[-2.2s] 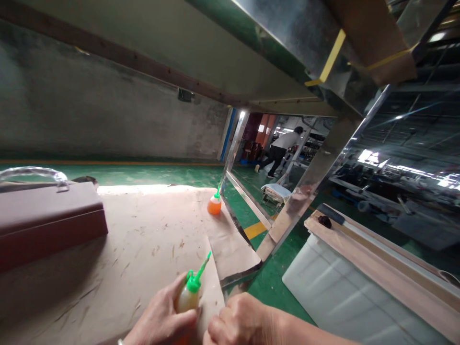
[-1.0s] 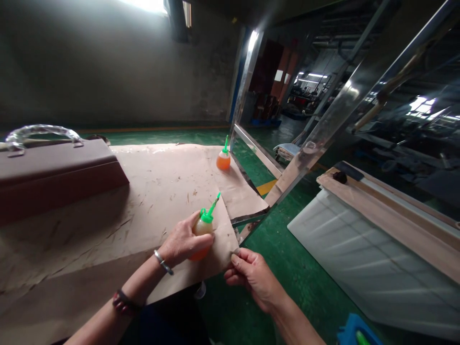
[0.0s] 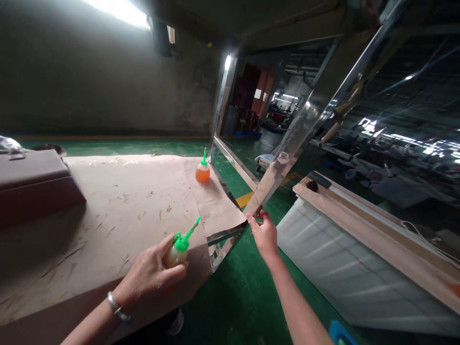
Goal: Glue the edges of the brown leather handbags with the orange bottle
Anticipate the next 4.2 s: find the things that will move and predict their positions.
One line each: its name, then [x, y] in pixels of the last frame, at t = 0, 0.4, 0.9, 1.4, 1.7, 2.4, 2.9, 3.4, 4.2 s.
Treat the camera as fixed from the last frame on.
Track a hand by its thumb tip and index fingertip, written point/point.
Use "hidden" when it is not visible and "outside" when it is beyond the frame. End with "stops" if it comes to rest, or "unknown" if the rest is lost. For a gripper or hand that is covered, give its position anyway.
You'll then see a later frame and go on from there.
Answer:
orange glue bottle with green nozzle: [175, 263] [174, 263] [175, 261] [170, 263] [143, 233] [119, 232] [126, 230] stops
left hand: [183, 262]/[179, 257] [184, 262]/[180, 258] [182, 264]/[179, 259] [183, 259]/[181, 251] [155, 225]/[148, 224] [115, 242]/[119, 223] [112, 257]/[110, 248] [128, 312]/[131, 325] [145, 314]/[160, 311]
right hand: [248, 216]/[254, 215] [248, 216]/[250, 215] [250, 216]/[249, 217] [256, 229]/[255, 223] [225, 243]/[226, 252] [164, 247]/[153, 266] [165, 246]/[132, 274] [133, 314]/[108, 330] [162, 332]/[161, 294]

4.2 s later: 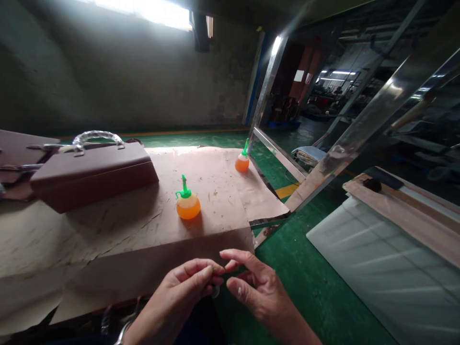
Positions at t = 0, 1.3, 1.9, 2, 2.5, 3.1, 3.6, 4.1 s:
left hand: [216, 267]/[222, 269] [242, 265]/[249, 276] [246, 253]/[251, 236] [247, 256]/[252, 236] [248, 267]/[253, 244] [218, 252]/[213, 269] [197, 246]/[191, 224] [195, 245]/[188, 225]
right hand: [228, 283]/[224, 256] [269, 251]/[265, 256] [255, 245]/[243, 237] [256, 245]/[244, 236] [271, 238]/[264, 230] [256, 230]/[244, 226] [221, 235]/[234, 217] [225, 232]/[235, 217]

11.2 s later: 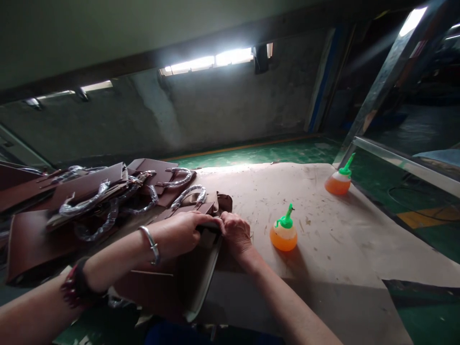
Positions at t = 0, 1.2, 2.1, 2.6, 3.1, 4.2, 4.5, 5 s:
orange glue bottle with green nozzle: [284, 236] [284, 236] [296, 242] hidden hidden [297, 226] [287, 221] [289, 220]
brown leather handbag: [171, 264] [171, 252] [189, 250] [198, 249] [202, 251] [201, 255] [200, 257] [202, 259]
left hand: [195, 231]/[213, 223] [215, 223]/[206, 224] unknown
right hand: [215, 219]/[220, 222] [230, 233]/[225, 234] [286, 240]/[295, 227] unknown

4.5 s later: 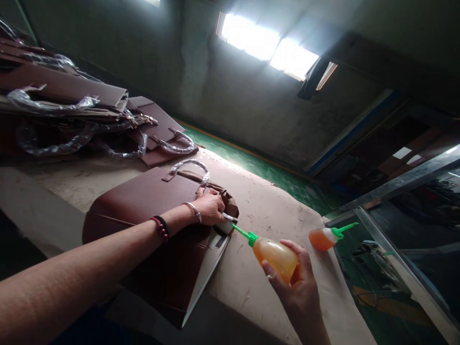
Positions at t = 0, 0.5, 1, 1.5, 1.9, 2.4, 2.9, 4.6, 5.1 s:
orange glue bottle with green nozzle: [274, 258] [276, 257] [274, 252] [276, 257] [270, 271] [269, 280] [268, 289] outside [272, 302]
brown leather handbag: [157, 240] [158, 243] [158, 241] [159, 242] [159, 244] [159, 241] [158, 240] [141, 238] [101, 206]
left hand: [224, 222]/[217, 220] [223, 221]/[216, 220] [224, 221]/[216, 220] [222, 221]/[217, 220] [223, 221]/[216, 220] [223, 222]/[220, 223] [222, 222]/[220, 224] [202, 214]/[203, 218] [168, 150]/[171, 158]
right hand: [268, 261]/[282, 245] [270, 256]/[282, 243] [269, 254]/[280, 242] [271, 254]/[282, 243] [268, 270]/[276, 256] [267, 278]/[275, 262] [266, 288]/[274, 269] outside/[249, 315] unknown

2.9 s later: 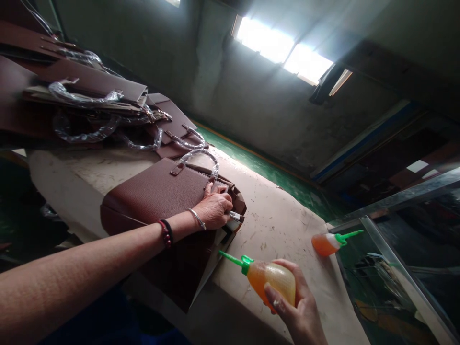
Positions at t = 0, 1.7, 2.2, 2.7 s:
orange glue bottle with green nozzle: [270, 281] [243, 331] [274, 287] [306, 242]
brown leather handbag: [169, 228] [157, 223] [131, 189] [169, 147]
left hand: [228, 217]/[226, 219] [212, 206]/[213, 210] [189, 144]/[191, 151] [214, 118]/[219, 131]
right hand: [269, 279]/[276, 265] [239, 333]/[250, 304] unknown

